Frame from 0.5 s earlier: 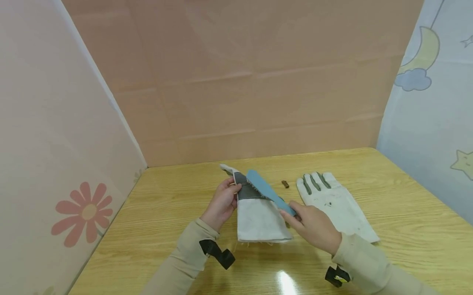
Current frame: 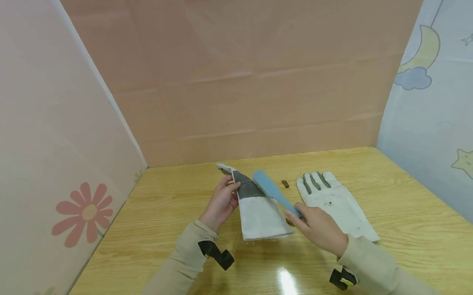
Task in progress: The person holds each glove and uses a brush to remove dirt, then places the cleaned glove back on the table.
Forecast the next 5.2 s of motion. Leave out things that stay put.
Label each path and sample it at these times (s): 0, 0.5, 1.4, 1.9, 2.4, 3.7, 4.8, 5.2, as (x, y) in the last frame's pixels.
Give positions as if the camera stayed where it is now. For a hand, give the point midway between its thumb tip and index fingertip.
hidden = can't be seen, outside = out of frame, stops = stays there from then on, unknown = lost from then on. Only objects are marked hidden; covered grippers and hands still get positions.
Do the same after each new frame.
white and grey work glove: (259, 207) (257, 205) (255, 194) (255, 194) (246, 189) (262, 230) (265, 205) (266, 206)
blue cleaning brush: (278, 195) (278, 197) (273, 197) (272, 198) (289, 189) stops
brown dirt clump: hidden hidden hidden hidden hidden (258, 215) (257, 186) (257, 187)
left hand: (243, 180) (249, 181) (257, 184) (259, 183) (248, 188) (256, 210) (246, 183) (246, 185)
right hand: (296, 221) (294, 223) (290, 226) (290, 227) (307, 217) stops

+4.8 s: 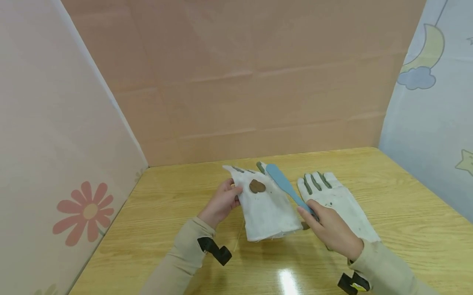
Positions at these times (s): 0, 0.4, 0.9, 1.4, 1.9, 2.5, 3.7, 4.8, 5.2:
blue cleaning brush: (290, 190) (290, 191) (279, 193) (270, 194) (271, 197) (274, 198) (273, 195) (272, 194) (278, 197)
right hand: (309, 218) (307, 217) (296, 217) (288, 216) (288, 218) (291, 218) (290, 215) (288, 214) (297, 221)

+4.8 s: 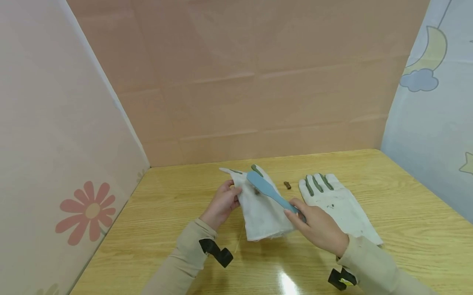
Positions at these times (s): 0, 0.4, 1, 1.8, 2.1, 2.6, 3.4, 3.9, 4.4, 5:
blue cleaning brush: (274, 194) (280, 198) (272, 185) (276, 194) (272, 185) (275, 193) (272, 192) (279, 196) (273, 188) (280, 197)
right hand: (289, 214) (298, 222) (289, 210) (295, 213) (291, 209) (294, 215) (291, 213) (301, 219) (292, 211) (299, 219)

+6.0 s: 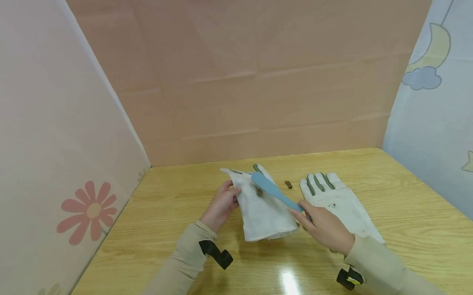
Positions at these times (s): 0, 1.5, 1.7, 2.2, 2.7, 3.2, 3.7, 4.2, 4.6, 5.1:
white and grey work glove: (264, 207) (263, 208) (265, 209) (262, 207) (263, 208) (261, 206) (263, 207) (260, 206) (260, 206) (254, 204)
blue cleaning brush: (279, 194) (279, 191) (274, 189) (279, 194) (277, 189) (283, 196) (278, 189) (283, 198) (284, 196) (287, 203)
brown dirt clump: (259, 192) (260, 191) (262, 192) (261, 193) (262, 192) (261, 193) (262, 193) (264, 196) (268, 198) (278, 206)
right hand: (299, 218) (298, 215) (294, 213) (299, 217) (297, 213) (303, 219) (299, 214) (302, 219) (304, 219) (307, 225)

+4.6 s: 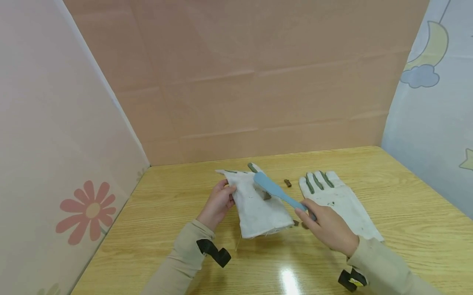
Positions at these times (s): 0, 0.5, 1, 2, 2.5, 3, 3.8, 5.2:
white and grey work glove: (259, 205) (253, 203) (255, 203) (254, 207) (253, 212) stops
blue cleaning brush: (283, 195) (286, 202) (295, 201) (295, 192) (297, 192) (297, 193) (319, 180) hidden
brown dirt clump: (267, 197) (278, 204) (286, 205) (280, 195) stops
left hand: (238, 183) (234, 183) (236, 185) (237, 189) (237, 196) (234, 201) (232, 203) unknown
right hand: (303, 217) (306, 223) (316, 221) (315, 217) (317, 218) (317, 218) (340, 204) unknown

